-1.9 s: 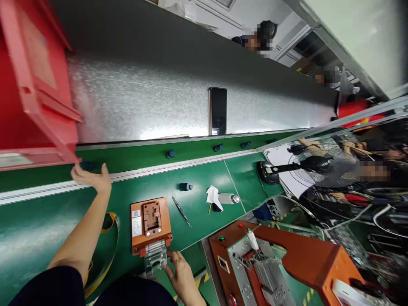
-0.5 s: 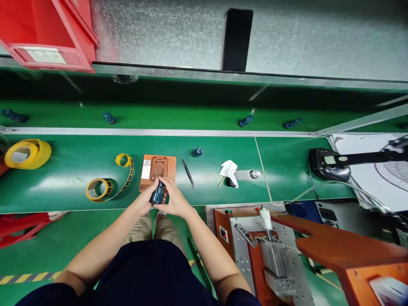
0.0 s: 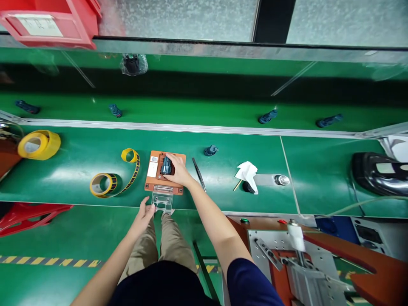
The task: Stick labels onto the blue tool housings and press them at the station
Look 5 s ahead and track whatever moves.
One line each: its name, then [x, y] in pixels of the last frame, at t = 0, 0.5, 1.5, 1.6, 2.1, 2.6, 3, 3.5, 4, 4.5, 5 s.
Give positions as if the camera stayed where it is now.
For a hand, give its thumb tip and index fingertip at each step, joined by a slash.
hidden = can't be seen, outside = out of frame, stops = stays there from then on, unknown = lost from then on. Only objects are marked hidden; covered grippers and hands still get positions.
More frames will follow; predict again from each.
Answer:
black tweezers: [199, 173] [197, 170] [190, 167] [179, 167] [153, 155] [172, 156] [188, 158] [187, 158] [186, 158] [192, 159] [195, 173]
clear hinged jig lid: [163, 201] [164, 181] [169, 180] [169, 180] [169, 180] [169, 180] [169, 180] [169, 180] [169, 180] [169, 180] [167, 175]
left hand: [154, 204]/[149, 197] [147, 177]/[157, 175] [131, 162]/[129, 157] [130, 163]/[129, 162] [132, 168]/[129, 173] [136, 156]/[133, 154] [151, 170]/[150, 159] [164, 190]/[166, 178] [164, 189]/[167, 177] [165, 191]/[170, 173] [165, 183]/[164, 169]
right hand: [165, 175]/[166, 154] [198, 175]/[202, 171] [186, 172]/[181, 170] [174, 171]/[171, 170] [143, 158]/[145, 157] [161, 159]/[163, 158] [178, 162]/[179, 161] [177, 161]/[178, 162] [177, 162]/[178, 162] [184, 160]/[185, 159] [192, 177]/[194, 175]

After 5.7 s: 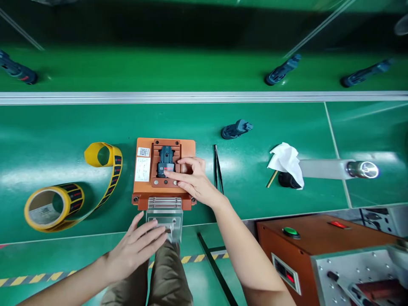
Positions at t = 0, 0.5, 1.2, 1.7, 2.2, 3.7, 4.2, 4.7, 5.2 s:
left hand: [151, 243]/[165, 241] [148, 215]/[143, 194] [147, 215]/[141, 195] [133, 277]/[143, 239] unknown
right hand: [178, 183]/[166, 174] [174, 181]/[161, 172] [153, 180]/[168, 163] unknown

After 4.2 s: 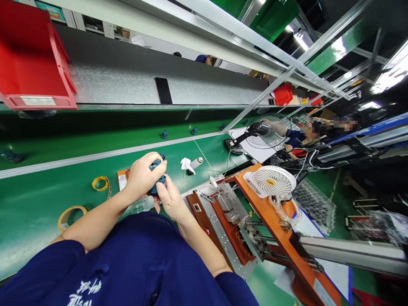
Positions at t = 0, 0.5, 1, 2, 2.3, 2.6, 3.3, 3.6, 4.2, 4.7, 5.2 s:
blue tool housing: [157, 178] [163, 173] [162, 176] [180, 200] [202, 228] [214, 236] [202, 230] [199, 232] [195, 232] [197, 233] [201, 239]
left hand: [165, 162]/[161, 169] [160, 162]/[164, 155] [167, 183]/[165, 164] [188, 211]/[185, 191] [201, 237]/[205, 212] [214, 246]/[213, 231] [206, 244]/[205, 229] [202, 245]/[203, 230] [198, 244]/[198, 231] [200, 245]/[199, 231] [203, 249]/[202, 233]
right hand: [158, 181]/[154, 185] [157, 189]/[166, 168] [159, 190]/[167, 171] [186, 212]/[193, 203] [207, 232]/[206, 222] [219, 239]/[219, 234] [207, 228]/[204, 227] [204, 229]/[202, 229] [200, 230]/[199, 230] [201, 234]/[202, 233] [207, 239]/[206, 237]

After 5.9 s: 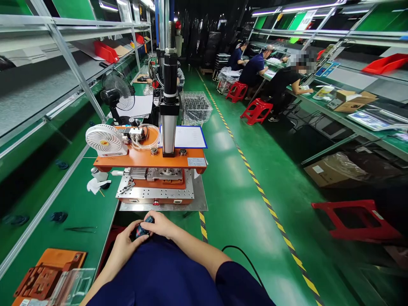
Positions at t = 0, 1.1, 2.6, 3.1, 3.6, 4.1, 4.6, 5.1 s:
blue tool housing: [144, 227] [144, 226] hidden [174, 178] hidden hidden hidden hidden
blue tool housing: [15, 220] [15, 220] [15, 220] [15, 220] [15, 220] [15, 220] [15, 220] outside
blue tool housing: hidden hidden hidden hidden [113, 247] outside outside outside
clear hinged jig lid: [76, 286] [76, 286] [76, 286] [76, 286] [76, 286] [63, 303] [67, 295] [61, 296]
left hand: [146, 235]/[143, 221] [145, 234]/[142, 223] [141, 175]/[139, 174] [118, 188]/[122, 192] [116, 257]/[116, 232] outside outside [3, 240]/outside
right hand: [141, 225]/[145, 222] [162, 202]/[161, 200] unknown

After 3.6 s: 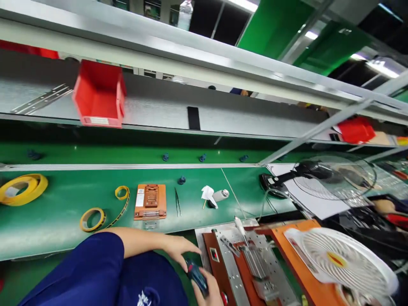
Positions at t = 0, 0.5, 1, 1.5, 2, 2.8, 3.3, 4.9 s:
blue tool housing: [165, 157] [165, 157] [165, 157] [165, 156] [151, 181] [153, 195] stops
blue tool housing: [198, 277] [121, 157] [119, 151] [116, 154] [113, 157] stops
black tweezers: [177, 201] [177, 201] [177, 201] [177, 201] [177, 201] [177, 201] [179, 196] [186, 198]
yellow label roll with loose strip: [101, 214] [101, 214] [101, 214] [101, 214] [101, 214] [101, 214] [101, 214] [119, 203]
clear hinged jig lid: [150, 224] [148, 222] [150, 219] [151, 217] [151, 217] [151, 228] [153, 207] [155, 209]
left hand: [186, 277]/[200, 259] [129, 164]/[126, 160] [127, 155]/[115, 152] [169, 155]/[166, 152] [151, 167]/[158, 174] [148, 225]/[139, 222] [147, 200]/[148, 200] [136, 184]/[134, 179]
right hand: [194, 275]/[197, 269] [155, 212]/[154, 206] [158, 213]/[159, 210] [161, 223]/[162, 217] [161, 197]/[161, 194] [152, 202]/[152, 185] [174, 196]/[176, 193] [181, 201]/[184, 201]

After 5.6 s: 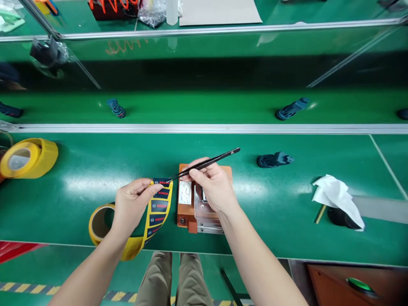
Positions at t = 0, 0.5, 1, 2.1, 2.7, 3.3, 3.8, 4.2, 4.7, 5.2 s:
black tweezers: [204, 164] [245, 173] [256, 179] [255, 180] [254, 180] [254, 176] [282, 188] [262, 191] stops
yellow label roll with loose strip: [127, 224] [118, 215] [124, 215] stops
clear hinged jig lid: [208, 208] [208, 208] [208, 208] [208, 208] [208, 208] [208, 208] [212, 205] [220, 261] [224, 233] [224, 233]
left hand: [160, 185]/[154, 184] [166, 169]/[157, 161] [210, 236]/[216, 219] [206, 231]/[217, 219] [208, 231]/[218, 218] [207, 221]/[220, 206] [215, 215]/[207, 185] [199, 273]/[218, 277] [201, 230]/[205, 215] [195, 216]/[200, 210]
right hand: [190, 170]/[190, 166] [223, 178]/[224, 177] [237, 185]/[236, 183] [236, 185]/[236, 183] [235, 185]/[235, 183] [234, 183]/[233, 181] [260, 195]/[261, 194] [254, 200]/[259, 190] [225, 209]/[210, 199] [220, 199]/[207, 188]

